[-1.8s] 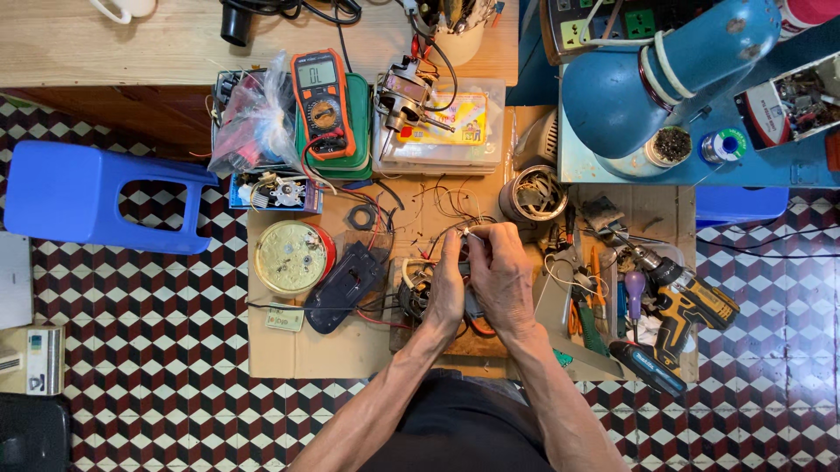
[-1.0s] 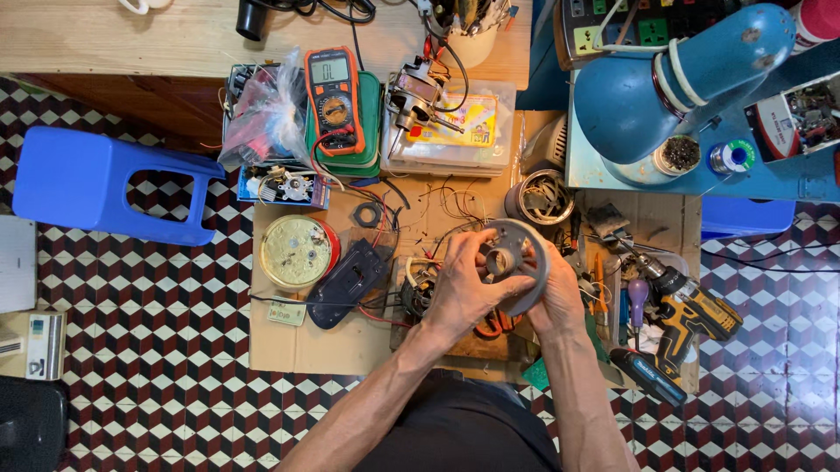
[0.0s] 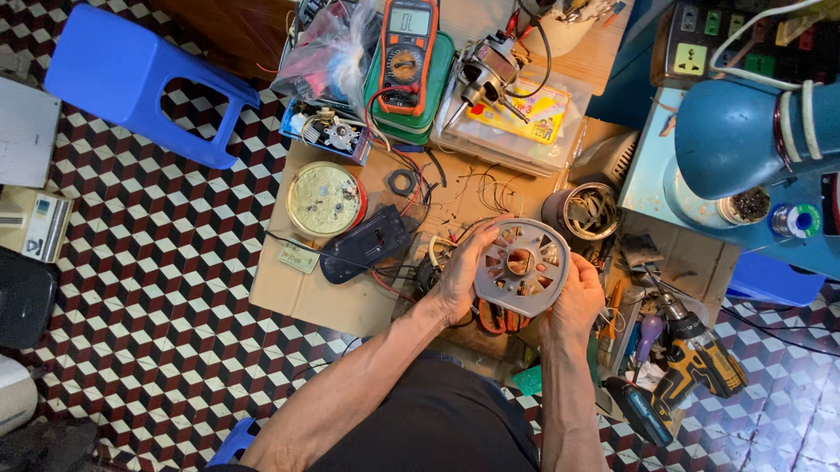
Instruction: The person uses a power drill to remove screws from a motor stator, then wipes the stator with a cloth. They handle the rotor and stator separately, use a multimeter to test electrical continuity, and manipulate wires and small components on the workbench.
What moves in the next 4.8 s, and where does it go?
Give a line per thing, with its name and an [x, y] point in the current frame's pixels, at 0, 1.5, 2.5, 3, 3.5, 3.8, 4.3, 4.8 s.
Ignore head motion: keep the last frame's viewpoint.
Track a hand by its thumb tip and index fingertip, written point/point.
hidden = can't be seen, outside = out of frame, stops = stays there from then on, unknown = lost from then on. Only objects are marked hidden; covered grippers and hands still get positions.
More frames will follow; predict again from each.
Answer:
round grey plastic motor cover: [520, 266] [501, 249] [502, 257] [328, 211] [314, 200] stops
crumpled white tissue: hidden [475, 259] [511, 283] [558, 305] [518, 326] [493, 315] [535, 344] [481, 279]
left hand: [489, 231]/[510, 220] [470, 226]/[489, 218] [471, 228]/[482, 219] [294, 195]/[302, 192] [301, 187]/[289, 177] [473, 308]/[488, 302] [524, 342]/[528, 343] [439, 328]/[411, 284]
right hand: [567, 254]/[564, 252] [470, 272]/[476, 266] [512, 290]/[521, 284] [562, 304]/[568, 297] [531, 330]/[534, 315] [510, 325]/[509, 311] [534, 359]/[538, 346] [483, 284]/[489, 277]

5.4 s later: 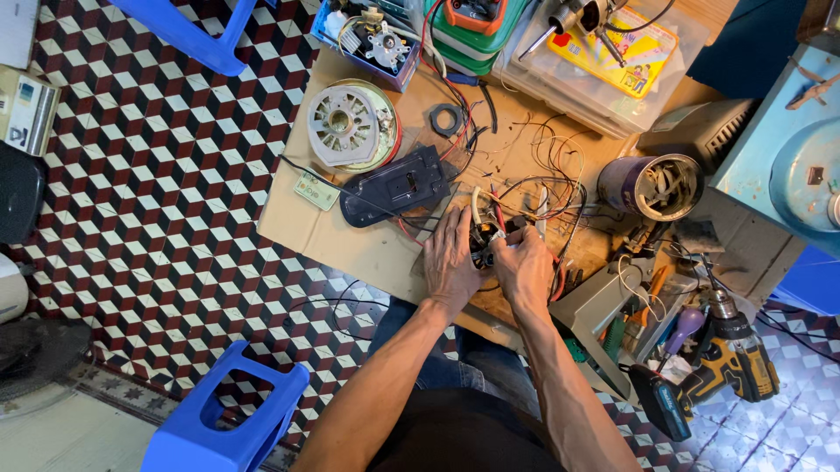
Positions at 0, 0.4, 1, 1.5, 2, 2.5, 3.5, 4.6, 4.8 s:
crumpled white tissue: [499, 237] [504, 243] [519, 223] [511, 236] [512, 220] [551, 209] [485, 251] [578, 219] [578, 219]
metal fan motor with shaft and wires: [480, 244] [482, 243] [493, 235] [497, 233] [499, 231] [502, 230] [498, 227] [507, 234] [509, 234]
left hand: [495, 268]/[465, 206] [493, 268]/[473, 205] [489, 262]/[496, 202] [482, 265]/[492, 200] [481, 261]/[487, 194] [487, 259]/[492, 190] [466, 236]/[489, 191] [461, 255]/[495, 204] [460, 253]/[493, 202]
right hand: [499, 240]/[511, 247] [509, 245]/[518, 247] [515, 235]/[522, 230] [515, 240]/[519, 234] [517, 223]/[518, 221] [562, 214]/[566, 216] [486, 245]/[492, 247] [534, 261]/[527, 268] [537, 252]/[528, 264]

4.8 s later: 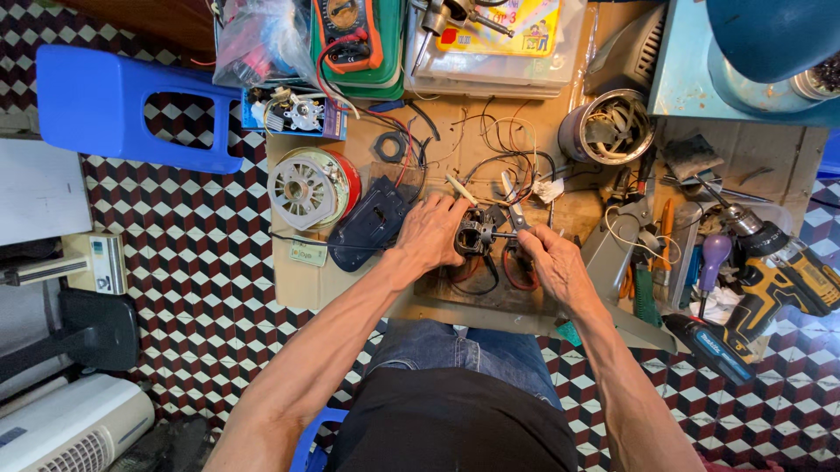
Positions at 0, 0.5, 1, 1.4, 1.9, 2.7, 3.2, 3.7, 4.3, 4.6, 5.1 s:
metal fan motor with shaft and wires: [474, 233] [489, 224] [476, 235] [482, 225] [487, 226] [493, 223] [490, 219] [489, 219] [488, 226] [496, 228] [496, 224]
left hand: [455, 260]/[466, 201] [479, 258]/[482, 191] [481, 271]/[464, 205] [456, 201]/[463, 196] [470, 198]/[468, 197] [476, 188]/[486, 195] [472, 189]/[459, 180] [467, 188]/[468, 180] [479, 200]/[446, 171] [485, 205]/[451, 175] [494, 206]/[449, 164]
right hand: [524, 234]/[523, 247] [561, 209]/[562, 252] [569, 224]/[555, 252] [562, 236]/[544, 263] [575, 233]/[561, 282] [566, 228]/[568, 255] [563, 243]/[565, 279] [553, 250]/[558, 261] [560, 259]/[545, 260] [569, 262]/[552, 267] [581, 240]/[571, 280]

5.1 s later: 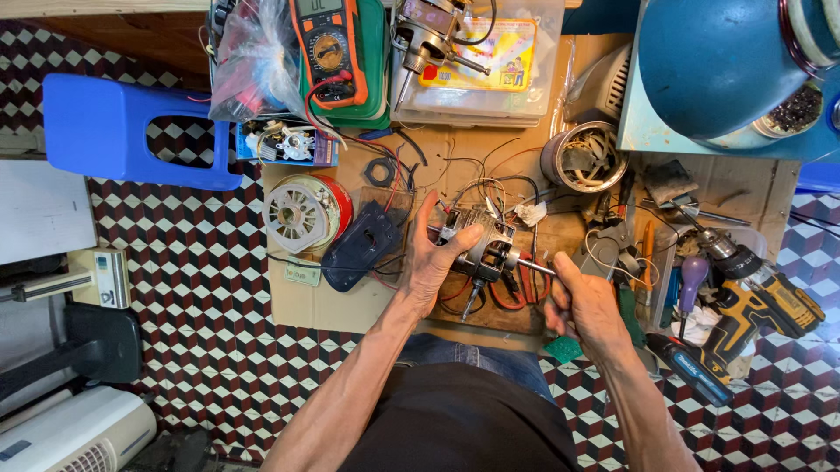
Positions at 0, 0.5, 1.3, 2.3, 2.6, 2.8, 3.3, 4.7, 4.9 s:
metal fan motor with shaft and wires: [480, 248] [479, 249] [483, 252] [476, 257] [476, 256] [475, 257] [435, 275] [384, 281] [414, 275]
left hand: [474, 235]/[435, 190] [472, 237]/[437, 193] [479, 243]/[435, 190] [479, 269]/[431, 191] [476, 265]/[431, 191] [472, 263]/[429, 192] [431, 270]/[401, 217] [364, 254]/[386, 250] [399, 245]/[416, 246]
right hand: [564, 262]/[556, 300] [561, 263]/[556, 307] [553, 267]/[541, 288] [557, 278]/[554, 312] [550, 281]/[543, 306] [544, 294]/[539, 291] [519, 289]/[512, 305] [576, 294]/[572, 282] [591, 305]/[584, 295]

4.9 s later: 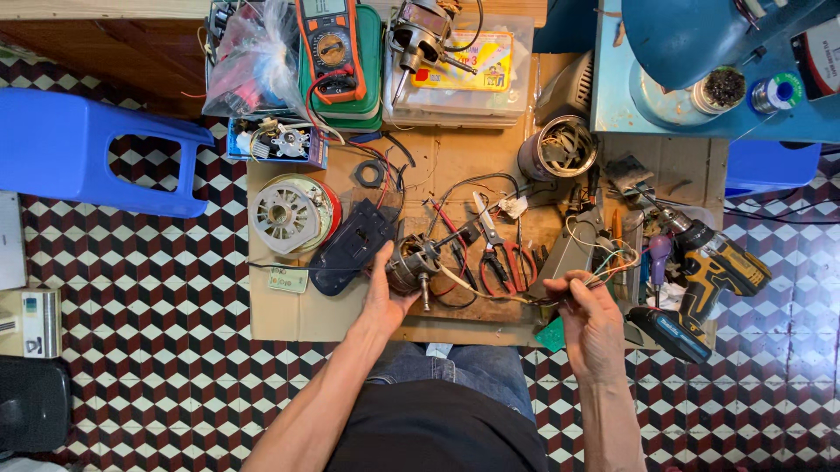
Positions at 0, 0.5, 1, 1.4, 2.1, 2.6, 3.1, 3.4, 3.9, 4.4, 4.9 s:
metal fan motor with shaft and wires: [412, 264] [436, 261] [428, 260] stops
small black capacitor with leads: [469, 233] [469, 233] [469, 233] [465, 222] [459, 199] [483, 250] [505, 273] [494, 279] [472, 267] [486, 265] [500, 263]
left hand: [388, 246]/[402, 251] [419, 243]/[415, 248] [405, 250]/[410, 262] [483, 245]/[476, 229] [471, 209]/[462, 177] [500, 265]/[486, 230] [528, 278]/[503, 250] [517, 280]/[487, 254] [494, 270]/[470, 242] [491, 255]/[486, 229] [483, 251]/[498, 233]
right hand: [579, 283]/[571, 274] [567, 297]/[556, 289] [555, 278]/[545, 269] [554, 285]/[544, 277] [550, 266]/[537, 261] [572, 246]/[552, 234] [558, 227]/[545, 214] [546, 223]/[533, 213] [531, 222]/[517, 211] [571, 207]/[547, 199] [543, 203]/[533, 187]

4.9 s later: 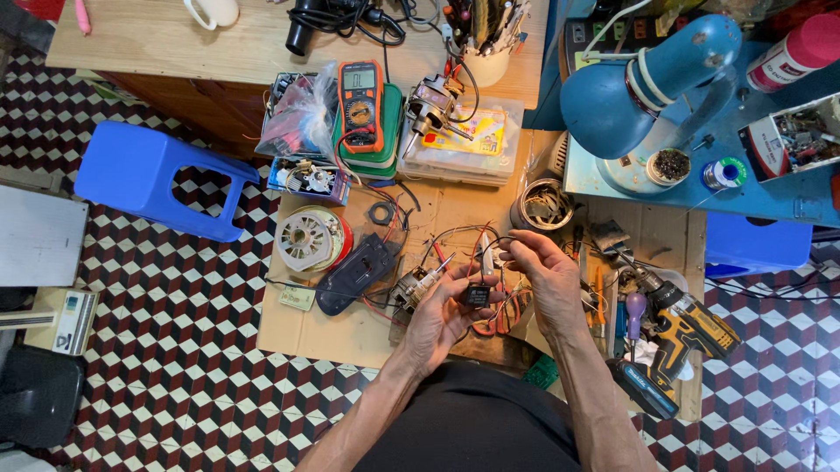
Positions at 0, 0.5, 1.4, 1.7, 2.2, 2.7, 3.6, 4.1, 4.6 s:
left hand: [460, 280]/[477, 268] [458, 279]/[483, 271] [460, 278]/[488, 272] [461, 278]/[489, 272] [458, 278]/[486, 274] [504, 284]/[497, 274] [532, 256]/[531, 253] [528, 267]/[527, 262] [525, 283]/[524, 282]
right hand: [519, 246]/[513, 234] [530, 246]/[525, 245] [535, 253]/[532, 252] [537, 253]/[531, 252] [534, 253]/[529, 252] [540, 263]/[535, 259] [545, 256]/[546, 253] [541, 265]/[539, 258] [540, 282]/[539, 275]

